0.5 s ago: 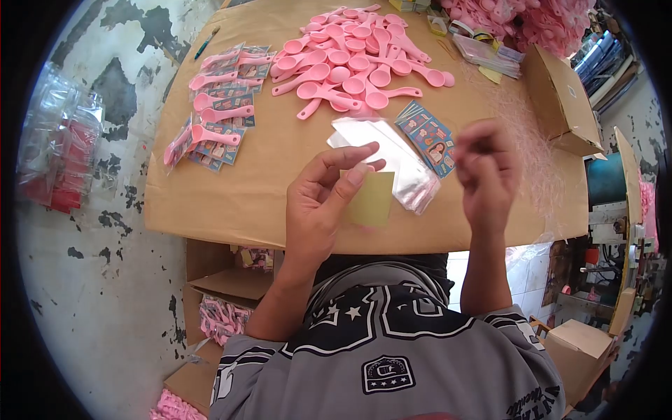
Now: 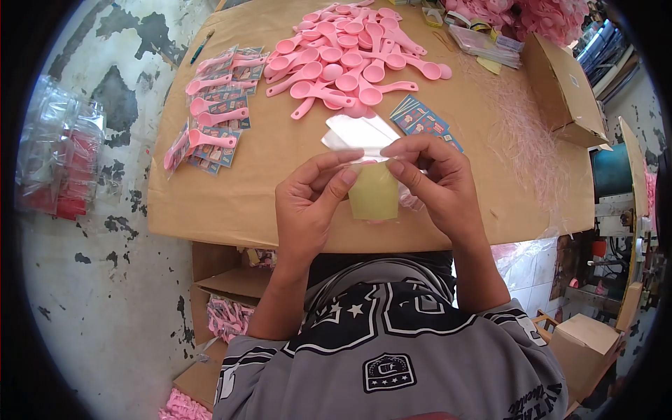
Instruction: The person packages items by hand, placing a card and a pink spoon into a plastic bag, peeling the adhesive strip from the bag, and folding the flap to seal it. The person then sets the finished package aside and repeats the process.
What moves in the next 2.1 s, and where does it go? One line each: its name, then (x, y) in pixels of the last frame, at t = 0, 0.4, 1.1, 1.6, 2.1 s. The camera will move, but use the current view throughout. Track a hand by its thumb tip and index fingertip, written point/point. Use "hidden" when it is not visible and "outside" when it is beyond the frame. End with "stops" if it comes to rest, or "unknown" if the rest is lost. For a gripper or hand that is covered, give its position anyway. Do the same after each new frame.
clear bag with card and pink spoon: (375, 191) (386, 204) (208, 142) (210, 134) (210, 134)
left hand: (348, 171)/(353, 151) (347, 186)/(355, 180) (217, 163)/(207, 133) (377, 212)/(385, 187) (354, 210)/(357, 201)
right hand: (396, 166)/(389, 158) (416, 176)/(407, 177) (446, 136)/(450, 123) (412, 187)/(415, 170) (425, 167)/(430, 159)

